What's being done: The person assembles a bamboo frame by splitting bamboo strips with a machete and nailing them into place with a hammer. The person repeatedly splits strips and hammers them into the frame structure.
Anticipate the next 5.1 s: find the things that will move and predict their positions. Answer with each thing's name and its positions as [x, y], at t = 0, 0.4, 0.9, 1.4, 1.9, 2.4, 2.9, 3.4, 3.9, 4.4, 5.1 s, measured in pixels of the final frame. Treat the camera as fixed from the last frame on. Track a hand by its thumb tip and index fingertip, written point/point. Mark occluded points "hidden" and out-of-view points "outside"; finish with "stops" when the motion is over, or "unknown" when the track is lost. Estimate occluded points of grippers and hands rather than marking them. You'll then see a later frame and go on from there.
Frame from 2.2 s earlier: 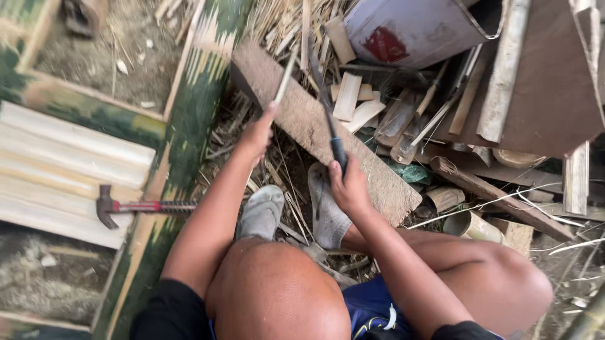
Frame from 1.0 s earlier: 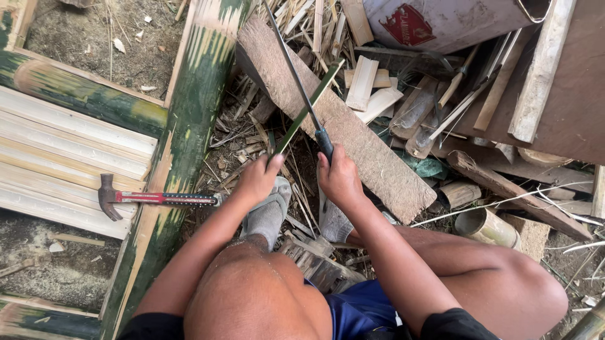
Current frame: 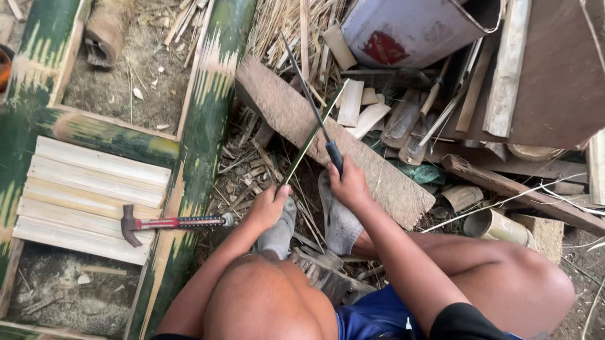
claw hammer with red handle: [166, 223] [166, 223] [166, 223] [166, 223] [166, 223] [166, 223] [166, 223] [166, 223] [166, 223] [166, 223] [173, 270]
machete with dark handle: [315, 109] [319, 101] [321, 112] [325, 84] [326, 67] [325, 84] [323, 108] [346, 62] [325, 115] [332, 127] [336, 155]
green and pale bamboo slat: [304, 149] [305, 145] [308, 141] [318, 122] [324, 99] [306, 112] [290, 153] [279, 151] [280, 151] [273, 151] [134, 275]
left hand: [288, 185]/[283, 195] [291, 172]/[282, 175] [289, 179]/[280, 178] [285, 174]/[276, 168] [280, 164]/[273, 157] [288, 154]/[275, 172] [287, 149]/[279, 167] [275, 148]/[279, 170] [278, 146]/[282, 169] [266, 152]/[274, 160] [145, 270]/[142, 265]
right hand: [331, 168]/[339, 165] [331, 158]/[342, 155] [332, 157]/[342, 154] [343, 147]/[354, 139] [341, 138]/[353, 128] [340, 130]/[352, 128] [332, 148]/[344, 136] [345, 138]/[353, 128] [334, 155]/[346, 155] [342, 161]/[355, 159] [230, 251]/[219, 239]

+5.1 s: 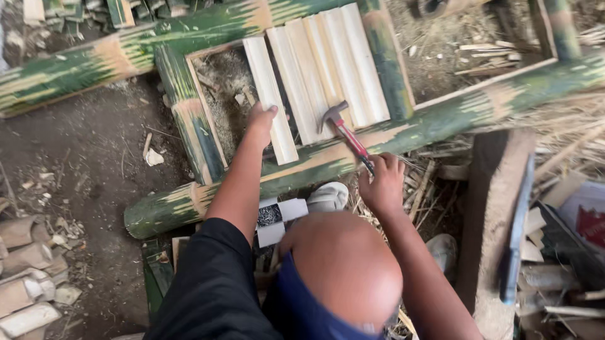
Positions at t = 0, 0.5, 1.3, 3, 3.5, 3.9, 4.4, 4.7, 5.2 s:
claw hammer with red handle: [352, 140] [314, 130] [302, 161] [281, 81] [267, 71] [266, 74] [285, 81] [269, 68] [276, 71]
green and pale bamboo slat: [270, 99] [246, 100] [223, 83] stops
left hand: [276, 105]/[276, 100] [256, 101]/[255, 97] [259, 194]/[260, 193] [248, 63]/[253, 67] unknown
right hand: [365, 173]/[370, 158] [324, 160]/[330, 141] [311, 183]/[315, 187] [292, 113]/[297, 125] [270, 94]/[281, 104] [274, 99]/[287, 113] [293, 110]/[300, 125] [276, 97]/[289, 110] [279, 95]/[288, 108]

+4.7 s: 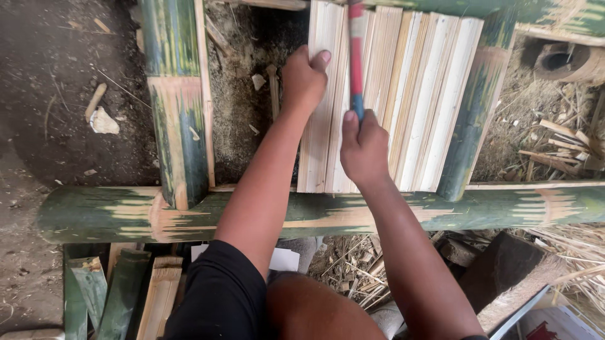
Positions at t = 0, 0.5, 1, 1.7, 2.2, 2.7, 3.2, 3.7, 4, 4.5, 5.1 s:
claw hammer with red handle: [356, 66] [365, 74] [348, 61] [380, 164] [336, 215] [339, 192] [349, 189] [344, 190] [342, 191] [341, 184] [343, 188]
left hand: [327, 53]/[317, 65] [323, 49]/[316, 55] [320, 49]/[316, 58] [300, 113]/[294, 102] [251, 209]/[252, 203] [286, 209]/[283, 204] [310, 135]/[315, 129] [310, 140]/[316, 134] [309, 139]/[315, 123] [310, 141]/[314, 127] [313, 141]/[305, 113]
right hand: [348, 112]/[353, 131] [354, 111]/[353, 127] [347, 107]/[357, 123] [370, 190]/[370, 197] [334, 235]/[338, 236] [338, 212]/[341, 217] [345, 208]/[346, 217] stops

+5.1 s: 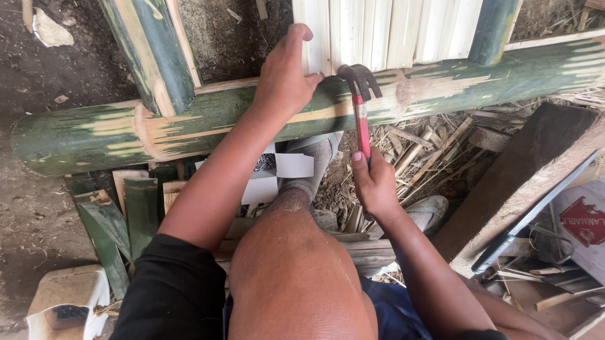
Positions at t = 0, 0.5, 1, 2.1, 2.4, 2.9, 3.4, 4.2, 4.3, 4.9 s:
claw hammer with red handle: [362, 130] [367, 133] [356, 119] [355, 128] [363, 128] [430, 88] [426, 91] [421, 97] stops
bamboo slat with rough end: [107, 222] [107, 222] [107, 222] [107, 222] [107, 222] [107, 222] [107, 222] [113, 235] [97, 247] [159, 202]
left hand: [323, 74]/[307, 36] [321, 74]/[304, 26] [339, 21]/outside [333, 23]/[323, 9] [335, 24]/[325, 14] [352, 16]/[342, 0] [188, 169]/[179, 160] [169, 168]/[158, 159] [159, 169]/[148, 153] [79, 159]/[63, 150]
right hand: [358, 152]/[360, 164] [364, 155]/[361, 168] [366, 153]/[358, 170] [358, 147]/[358, 153] [366, 151]/[366, 147] [426, 115]/[436, 115] unknown

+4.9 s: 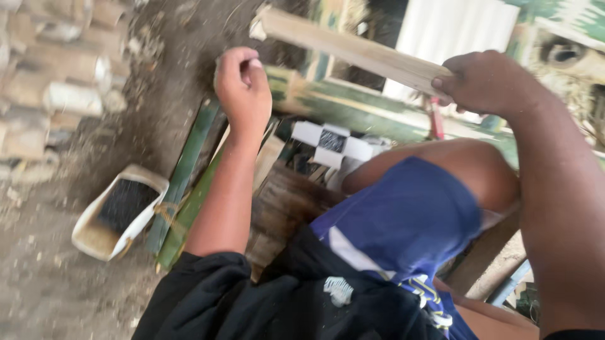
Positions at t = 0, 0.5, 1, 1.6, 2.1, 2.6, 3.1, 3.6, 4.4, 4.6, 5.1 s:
machete with dark handle: [510, 283] [510, 283] [510, 283] [510, 283] [510, 283] [510, 283] [510, 283] [472, 198] [570, 292] [593, 298] outside
bamboo slat with rough end: [354, 52] [366, 61] [356, 68] [361, 58] [355, 63] [380, 48] outside [542, 236] [528, 224] [535, 223] [554, 218]
left hand: [260, 64]/[258, 55] [354, 88]/[345, 92] [343, 92]/[336, 94] [354, 92]/[354, 90] [347, 95]/[345, 94] [367, 88]/[365, 81] [514, 157]/[506, 130] [504, 214]/[473, 205] [495, 208]/[471, 208] [497, 207]/[473, 207] [510, 203]/[488, 208]
right hand: [433, 82]/[441, 85] [363, 125]/[352, 140] [345, 136]/[335, 154] [339, 128]/[331, 145] [336, 134]/[329, 149] [352, 122]/[345, 134] [513, 202]/[531, 198] [472, 246]/[486, 254] [570, 317]/[555, 304] [601, 316]/[585, 305] outside

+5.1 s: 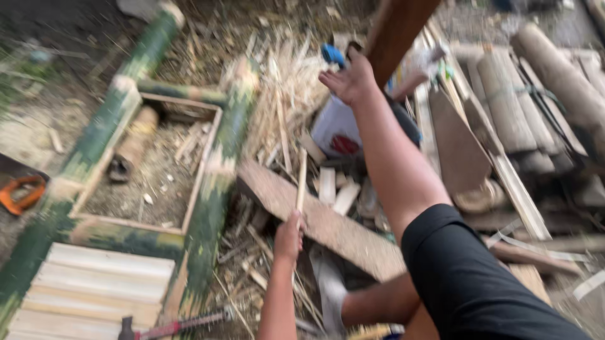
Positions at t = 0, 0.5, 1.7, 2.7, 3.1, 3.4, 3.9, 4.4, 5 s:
long blade with bright blue handle: [333, 55] [372, 83] [306, 185] [305, 181] [308, 165] [309, 177] [318, 183] [315, 153] [299, 182]
bamboo slat with rough end: [299, 203] [275, 187] [314, 200] [303, 214] [304, 198] [307, 213] [307, 199] [317, 179] [254, 232]
left hand: [294, 211]/[301, 229] [273, 198]/[281, 220] [306, 206]/[307, 222] [291, 241]/[284, 248] [285, 242]/[279, 244] [288, 246]/[281, 248] [287, 242]/[279, 237] [286, 239]/[282, 237] [261, 244]/[265, 246]
right hand: [350, 52]/[341, 61] [377, 69]/[368, 73] [317, 226]/[323, 216] [320, 221]/[329, 212] [324, 212]/[331, 203] [322, 214]/[330, 209] [326, 207]/[335, 197] [330, 203]/[338, 198] [327, 215]/[331, 199]

